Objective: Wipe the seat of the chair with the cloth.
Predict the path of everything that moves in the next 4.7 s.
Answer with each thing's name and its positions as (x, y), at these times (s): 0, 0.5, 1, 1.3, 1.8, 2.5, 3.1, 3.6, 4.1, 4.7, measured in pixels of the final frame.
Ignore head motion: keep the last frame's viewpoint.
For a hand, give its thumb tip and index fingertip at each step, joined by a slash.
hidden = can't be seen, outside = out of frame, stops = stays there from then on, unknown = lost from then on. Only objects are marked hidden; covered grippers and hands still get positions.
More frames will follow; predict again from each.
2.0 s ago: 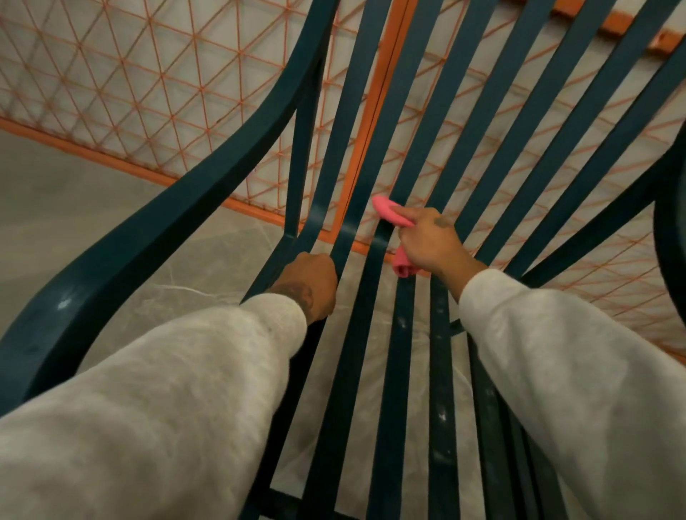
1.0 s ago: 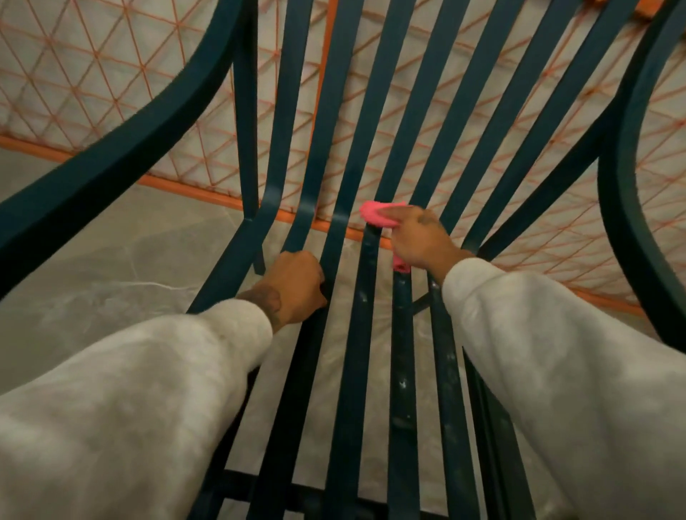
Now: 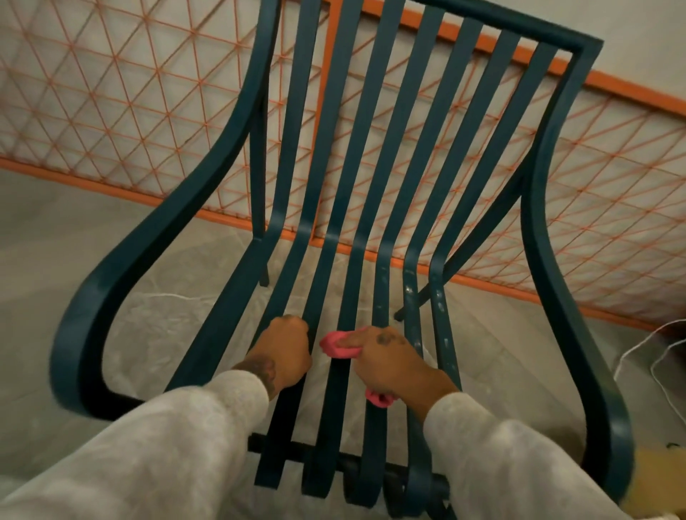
pink cloth: (347, 352) (337, 427) outside outside outside outside outside (514, 109) (458, 39) (449, 81)
left hand: (309, 351)/(305, 343) (296, 424)/(293, 398) (272, 473)/(282, 410) (268, 470)/(286, 415) (265, 462)/(287, 413) (370, 462)/(378, 353) (451, 23)/outside (433, 49)/(448, 24) outside outside
right hand: (360, 356)/(338, 336) (357, 446)/(331, 409) outside outside/(311, 519) outside/(306, 493) outside/(600, 406) outside (542, 57)/(524, 75) (456, 44)/(454, 24) (453, 74)/(451, 60)

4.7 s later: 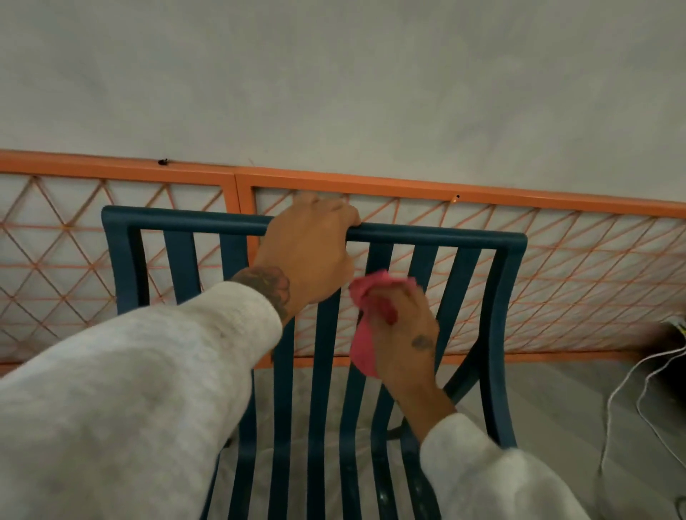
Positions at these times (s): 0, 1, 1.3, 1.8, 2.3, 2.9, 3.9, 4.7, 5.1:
pink cloth: (371, 316) (374, 284) (372, 305) (369, 315) (366, 311) (378, 332) (352, 481) (359, 516) outside
left hand: (336, 243)/(354, 221) (337, 253)/(350, 221) (335, 258)/(349, 224) (335, 256)/(350, 219) (336, 259)/(353, 215) (310, 338)/(313, 291) (314, 487)/(320, 463) outside/(310, 475) outside/(309, 495)
right hand: (374, 303)/(367, 291) (378, 274)/(368, 267) (375, 294)/(366, 291) (369, 303)/(363, 295) (373, 296)/(364, 284) (377, 326)/(377, 310) (353, 468)/(346, 465) (352, 490)/(352, 479) outside/(351, 513)

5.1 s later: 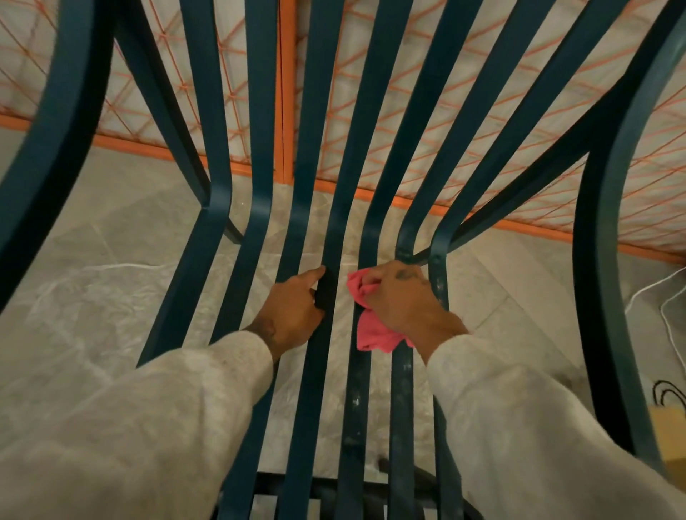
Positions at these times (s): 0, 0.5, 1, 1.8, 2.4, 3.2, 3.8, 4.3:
pink cloth: (371, 311) (369, 352) (362, 383) (406, 448) (356, 450) (357, 459) (351, 498) (351, 487)
left hand: (323, 308)/(323, 260) (320, 331)/(319, 279) (314, 374)/(313, 313) (306, 445)/(305, 365) (304, 478)/(298, 398) stops
right hand: (363, 303)/(364, 290) (369, 349)/(361, 321) (360, 361)/(347, 353) (383, 421)/(386, 394) (355, 491)/(343, 453) (351, 493)/(349, 443) outside/(358, 461) (353, 504)/(349, 454)

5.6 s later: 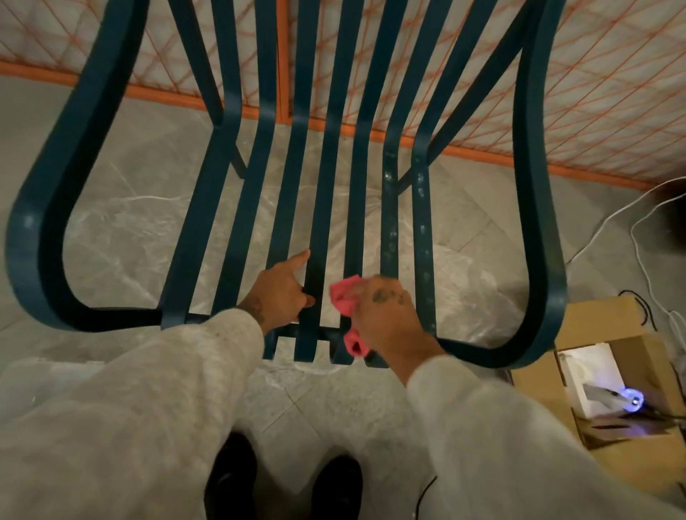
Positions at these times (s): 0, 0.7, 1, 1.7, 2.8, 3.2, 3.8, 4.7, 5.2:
pink cloth: (347, 308) (389, 242) (450, 136) (429, 133) (389, 153) (389, 159) (390, 184) (389, 197) (389, 196)
left hand: (314, 298)/(307, 246) (338, 208)/(339, 161) (339, 98)/(342, 53) (370, 126)/(370, 102) (360, 169)/(363, 136) (360, 170)/(363, 137) (361, 168)/(364, 134) (360, 171)/(363, 136) (359, 180)/(362, 142)
right hand: (351, 328)/(348, 299) (393, 212)/(385, 204) (461, 99)/(449, 94) (431, 99)/(428, 103) (377, 164)/(376, 145) (380, 167)/(378, 152) (391, 173)/(384, 175) (380, 196)/(388, 185) (379, 190)/(391, 183)

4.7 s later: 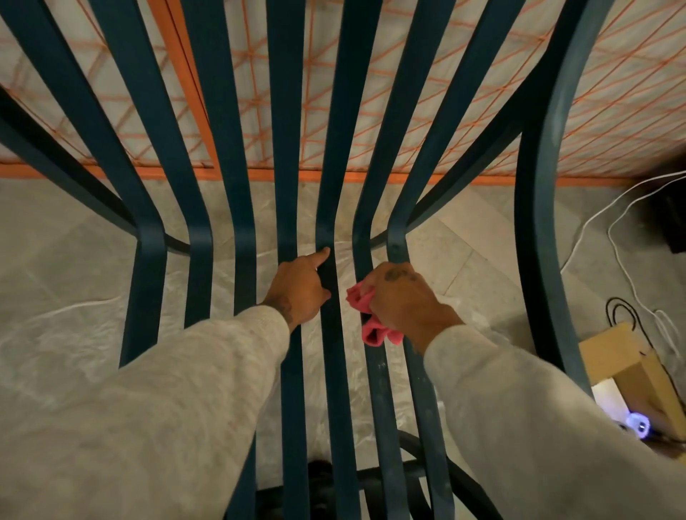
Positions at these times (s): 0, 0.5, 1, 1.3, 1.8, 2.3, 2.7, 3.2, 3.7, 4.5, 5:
pink cloth: (369, 311) (369, 312) (368, 318) (376, 358) (375, 365) (372, 355) (391, 410) (376, 376) (394, 442) (400, 517) outside
left hand: (330, 292)/(327, 242) (330, 304)/(326, 250) (336, 340)/(332, 277) (337, 340)/(334, 280) (338, 344)/(336, 284) (340, 363)/(338, 297) (342, 383)/(343, 322) (339, 425)/(345, 358) (348, 493)/(349, 425) (349, 500)/(346, 425) (354, 517)/(345, 425)
right hand: (358, 314)/(365, 292) (356, 309)/(369, 293) (362, 327)/(365, 300) (364, 358)/(374, 341) (365, 357)/(375, 346) (362, 355)/(375, 332) (388, 403)/(370, 388) (372, 413)/(356, 354) (398, 470)/(375, 410) outside/(381, 492) outside/(382, 513)

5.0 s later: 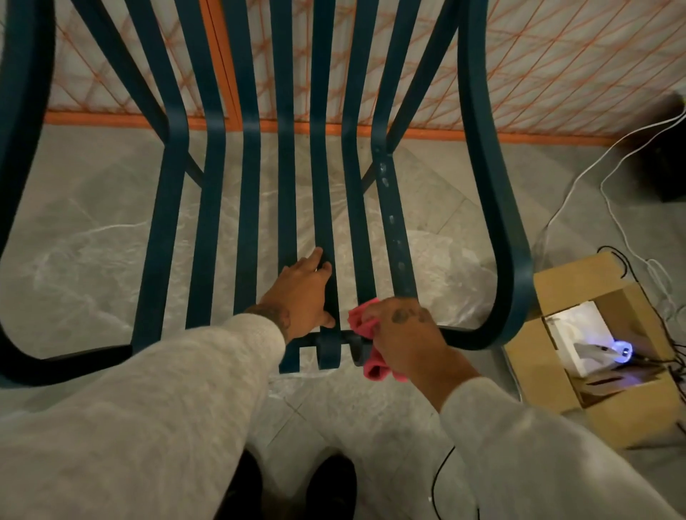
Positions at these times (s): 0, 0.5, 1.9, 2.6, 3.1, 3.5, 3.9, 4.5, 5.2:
pink cloth: (369, 338) (369, 342) (365, 388) (436, 281) (496, 78) outside outside outside outside
left hand: (333, 321)/(328, 259) (334, 322)/(329, 260) (342, 349)/(346, 286) (358, 225)/(350, 169) (375, 50)/outside outside outside outside outside
right hand: (370, 358)/(357, 327) (371, 358)/(360, 321) (376, 360)/(355, 362) (432, 240)/(430, 232) (505, 26)/(515, 6) outside outside outside outside

